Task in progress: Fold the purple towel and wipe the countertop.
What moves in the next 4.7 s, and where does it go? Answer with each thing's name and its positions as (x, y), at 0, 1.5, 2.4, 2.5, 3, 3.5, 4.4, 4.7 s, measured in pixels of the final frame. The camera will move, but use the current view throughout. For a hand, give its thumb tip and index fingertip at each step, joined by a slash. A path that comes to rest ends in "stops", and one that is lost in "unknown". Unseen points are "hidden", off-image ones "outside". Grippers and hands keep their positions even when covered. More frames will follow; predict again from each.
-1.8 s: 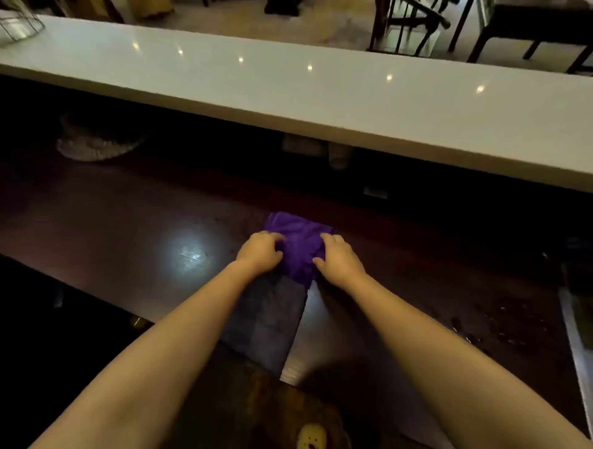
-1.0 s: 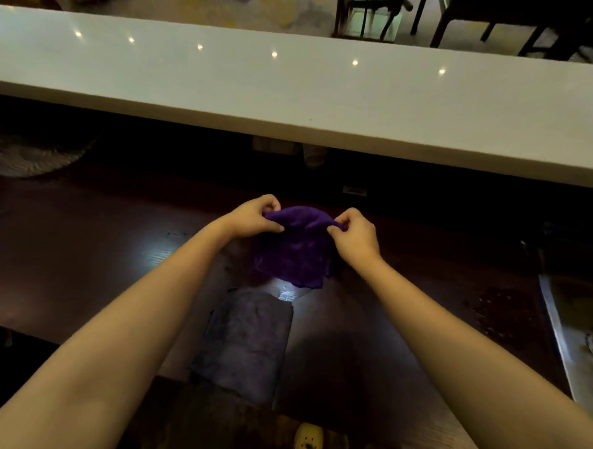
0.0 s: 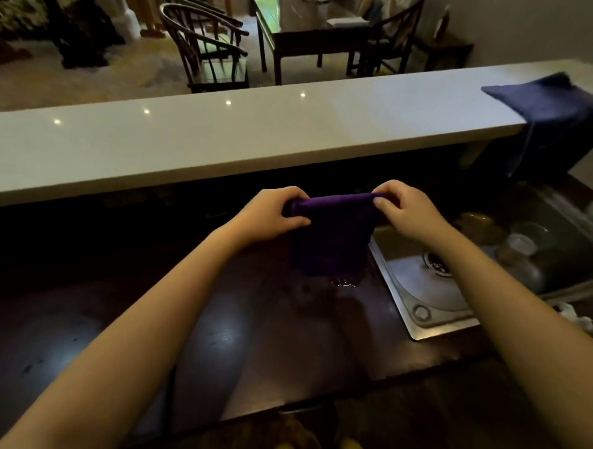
purple towel: (332, 231) (335, 247) (357, 320) (355, 320) (328, 247) (288, 252) (180, 280) (186, 297)
left hand: (309, 221)/(308, 203) (268, 280)/(256, 259) (269, 279)/(256, 259) (270, 279)/(257, 259) (269, 281)/(256, 259) (193, 305)/(185, 282) (157, 373)/(138, 346) (156, 371)/(137, 344)
right hand: (374, 198)/(369, 197) (316, 258)/(315, 232) (338, 338)/(338, 299) (337, 337)/(334, 298) (312, 257)/(312, 231) (265, 259)/(273, 234) (150, 296)/(156, 266) (165, 317)/(159, 291)

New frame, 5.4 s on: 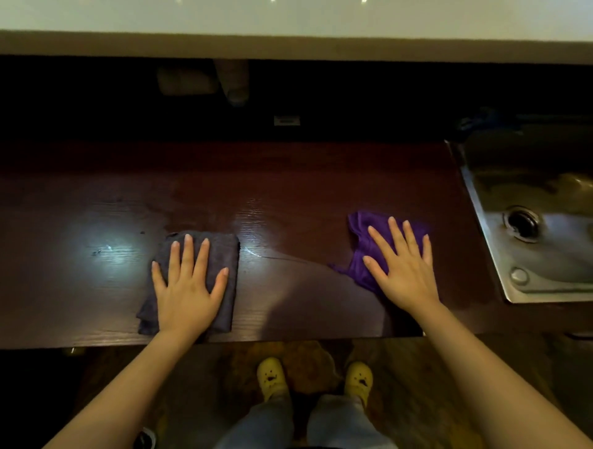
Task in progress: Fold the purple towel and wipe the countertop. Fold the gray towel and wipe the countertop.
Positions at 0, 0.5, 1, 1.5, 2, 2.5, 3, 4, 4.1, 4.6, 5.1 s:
purple towel: (387, 252) (380, 288) (276, 266) (300, 294) (366, 291) (445, 286) (429, 248) (419, 268) (421, 241) (292, 172) (197, 178)
left hand: (225, 271)/(204, 242) (224, 271)/(203, 241) (221, 271)/(202, 241) (222, 268)/(203, 239) (267, 272)/(256, 238) (370, 286)/(363, 252) (372, 287)/(363, 254) (395, 252)/(397, 239) (401, 237)/(400, 219) (254, 167)/(256, 144) (161, 153)/(161, 139)
right hand: (366, 256)/(373, 225) (350, 287)/(373, 259) (241, 277)/(254, 238) (273, 307)/(276, 269) (343, 300)/(350, 264) (424, 290)/(432, 257) (408, 253)/(418, 221) (442, 238)/(441, 234) (445, 217)/(444, 213) (327, 145)/(320, 136) (225, 152)/(225, 148)

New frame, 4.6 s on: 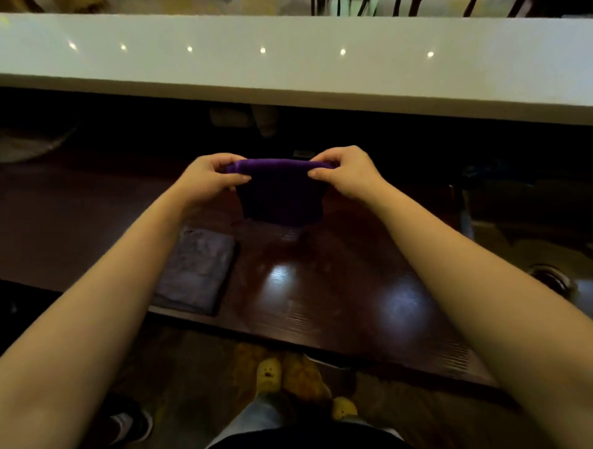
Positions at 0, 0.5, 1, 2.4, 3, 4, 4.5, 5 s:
purple towel: (281, 191) (220, 190) (226, 194) stops
gray towel: (196, 270) (196, 270) (194, 270) (266, 262) (268, 249) (347, 260) (390, 306) (436, 312)
left hand: (247, 182)/(252, 165) (194, 166)/(198, 156) (200, 241)/(206, 223) (214, 211)/(222, 208) (214, 243)/(216, 223) (247, 256)/(248, 232) (302, 269)/(302, 243) (303, 267)/(302, 241)
right hand: (308, 172)/(306, 165) (243, 171)/(245, 168) (218, 244)/(229, 232) (284, 243)/(289, 233) (247, 248)/(260, 222) (327, 253)/(344, 232) (367, 294)/(386, 270) (412, 298)/(433, 277)

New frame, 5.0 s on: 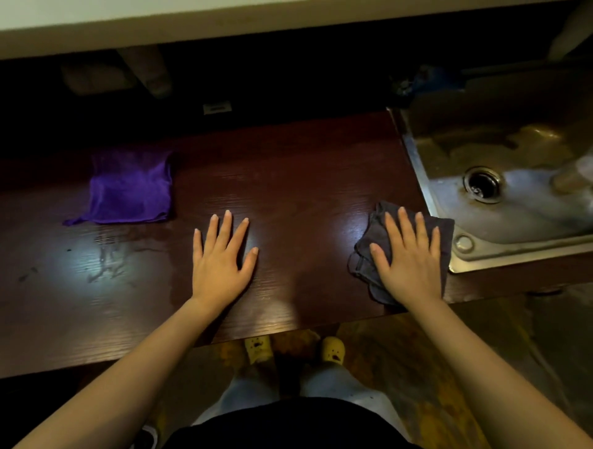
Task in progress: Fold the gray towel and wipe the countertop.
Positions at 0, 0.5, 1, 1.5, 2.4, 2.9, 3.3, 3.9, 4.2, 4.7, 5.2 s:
gray towel: (401, 252) (373, 174) (284, 179) (202, 212) (305, 160) (377, 175) (393, 231) (292, 280) (221, 285) (195, 287) (183, 258)
left hand: (255, 249)/(244, 219) (251, 235)/(238, 207) (206, 203)/(199, 180) (152, 181)/(142, 158) (167, 178)/(155, 155) (257, 207)/(245, 180) (256, 207)/(245, 180) (248, 203)/(245, 178) (186, 235)/(189, 207) (181, 261)/(175, 231) (163, 231)/(163, 216)
right hand: (376, 245)/(391, 216) (346, 171)/(358, 145) (255, 181)/(264, 150) (173, 215)/(176, 184) (282, 154)/(289, 132) (354, 168)/(365, 147) (371, 221)/(384, 196) (262, 275)/(283, 241) (183, 291)/(200, 251) (212, 244)/(210, 214) (204, 223)/(194, 214)

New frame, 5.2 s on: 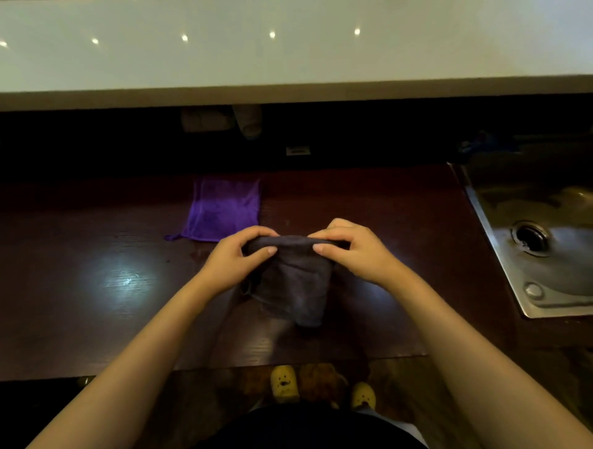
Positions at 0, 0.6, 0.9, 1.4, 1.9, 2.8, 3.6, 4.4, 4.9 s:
gray towel: (292, 276) (327, 250) (333, 244) (362, 268) (379, 299) (301, 308) (280, 298) (334, 242) (387, 306)
left hand: (274, 250)/(280, 237) (289, 211)/(286, 197) (292, 197)/(287, 183) (348, 250)/(355, 225) (364, 298)/(332, 239) (229, 210)/(230, 191) (240, 220)/(234, 197) (278, 263)/(272, 238) (326, 252)/(319, 227)
right hand: (314, 246)/(305, 238) (345, 222)/(348, 225) (383, 267)/(389, 258) (369, 245)/(363, 256) (373, 273)/(357, 273) (274, 338)/(266, 304) (254, 323)/(244, 289) (305, 253)/(306, 225) (360, 333)/(349, 294)

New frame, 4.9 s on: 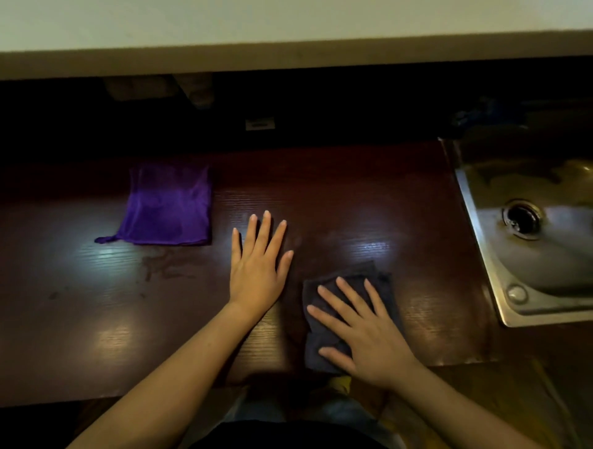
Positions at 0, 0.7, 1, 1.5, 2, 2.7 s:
gray towel: (352, 318) (363, 192) (435, 228) (433, 303) (265, 316) (190, 313)
left hand: (288, 253)/(280, 223) (288, 252)/(281, 222) (288, 253)/(281, 222) (287, 251)/(280, 222) (246, 258)/(253, 233) (172, 310)/(165, 281)
right hand: (320, 348)/(310, 304) (333, 203)/(334, 174) (403, 233)/(405, 203) (394, 305)/(404, 268) (219, 340)/(229, 296) (193, 317)/(200, 269)

